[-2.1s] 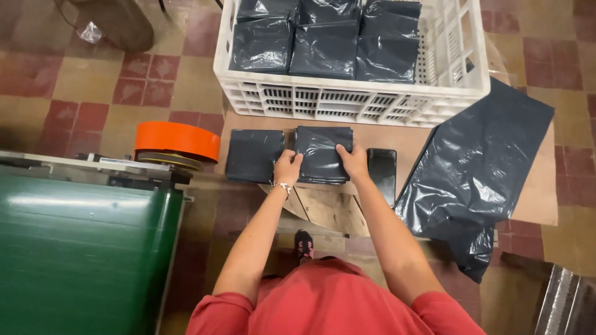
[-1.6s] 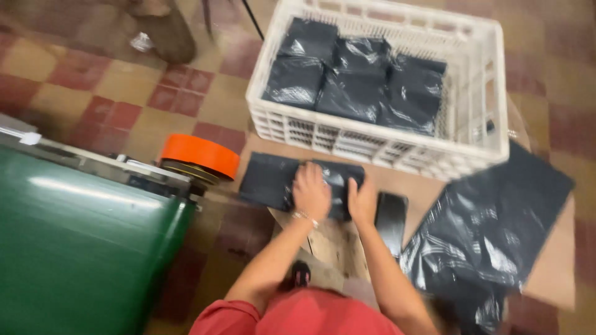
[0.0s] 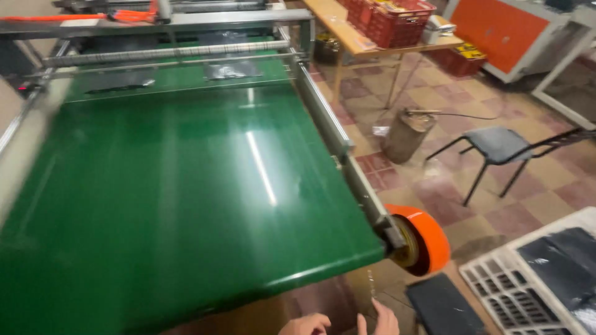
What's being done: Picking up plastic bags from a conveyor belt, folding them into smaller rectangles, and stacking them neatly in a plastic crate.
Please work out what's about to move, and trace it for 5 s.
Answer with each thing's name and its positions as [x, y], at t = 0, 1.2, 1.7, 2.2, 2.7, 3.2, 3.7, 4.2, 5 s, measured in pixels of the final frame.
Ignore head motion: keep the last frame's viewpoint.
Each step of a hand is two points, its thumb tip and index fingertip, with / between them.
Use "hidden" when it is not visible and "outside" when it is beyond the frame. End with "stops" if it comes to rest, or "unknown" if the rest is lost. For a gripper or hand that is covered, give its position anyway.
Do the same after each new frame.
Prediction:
dark gray plastic bag: [229, 58] [229, 58] [229, 58] [229, 58] [258, 196] [254, 194] [251, 199] [257, 202] [246, 207]
left hand: [329, 334]/[331, 324] [201, 303]/[199, 296] [233, 291]/[230, 265] [246, 301]/[245, 259] [250, 292]/[247, 269] [231, 279]/[231, 272] [209, 179]/[207, 178] [220, 171]/[215, 172] [194, 191]/[217, 195]
right hand: [361, 313]/[373, 299] [293, 245]/[306, 231] [300, 230]/[316, 216] [311, 235]/[337, 223] [320, 248]/[330, 252] [323, 230]/[319, 221] [290, 175]/[296, 171] [281, 169]/[288, 153] [285, 207]/[278, 204]

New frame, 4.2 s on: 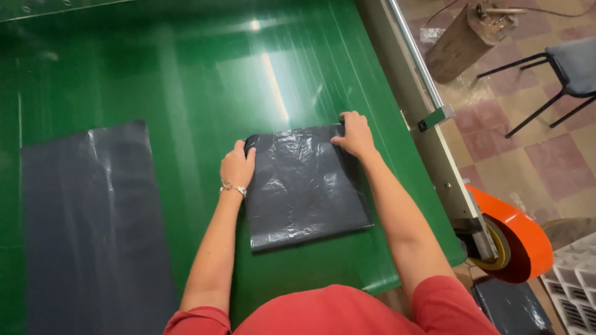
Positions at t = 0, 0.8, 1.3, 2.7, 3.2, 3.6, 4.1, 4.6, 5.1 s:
dark gray plastic bag: [304, 188] [297, 217] [307, 223] [330, 226] stops
dark gray plastic bag: [97, 237] [97, 237] [97, 237] [97, 237] [97, 237] [105, 246] [106, 216] [148, 171] [147, 179]
left hand: [254, 150]/[246, 147] [226, 187]/[257, 190] [269, 215]/[259, 200] [311, 214]/[297, 216] [292, 283]/[271, 263] outside [4, 329]/[3, 324] [34, 145]/[32, 144] [56, 162]/[51, 160]
right hand: [333, 141]/[343, 118] [351, 218]/[345, 218] [339, 232]/[337, 213] [346, 228]/[340, 229] [343, 277]/[344, 267] outside [135, 310]/[134, 305] [122, 123]/[126, 115] [133, 134]/[137, 123]

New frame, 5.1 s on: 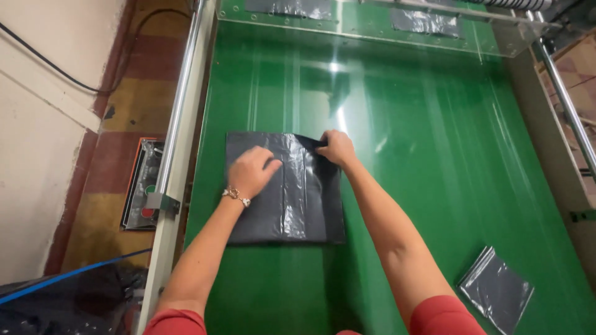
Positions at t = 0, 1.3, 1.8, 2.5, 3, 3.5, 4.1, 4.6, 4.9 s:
dark gray plastic bag: [496, 289] [496, 289] [496, 289] [496, 289] [496, 289] [496, 289] [496, 289] [485, 285] [481, 285]
dark gray plastic bag: [284, 189] [275, 210] [274, 214] [290, 229] [290, 238] [274, 235] [445, 269] stops
left hand: [280, 161]/[271, 157] [267, 234]/[251, 197] unknown
right hand: [318, 150]/[323, 141] [297, 230]/[313, 195] [260, 267]/[255, 246] [300, 285]/[301, 292] [309, 261]/[305, 262] [319, 283]/[319, 268] [527, 324]/[549, 298] [518, 304]/[556, 293] [490, 319]/[514, 300]

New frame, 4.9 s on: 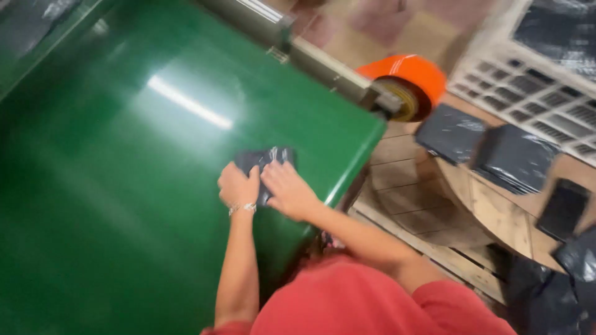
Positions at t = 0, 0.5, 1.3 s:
dark gray plastic bag: [266, 173] [341, 193] [506, 158]
dark gray plastic bag: [265, 172] [353, 194] [524, 155]
left hand: [257, 169]/[237, 167] [343, 193]/[348, 183] [506, 146]/[494, 144]
right hand: [267, 201]/[263, 174] [362, 191]/[358, 168] [556, 156]/[559, 155]

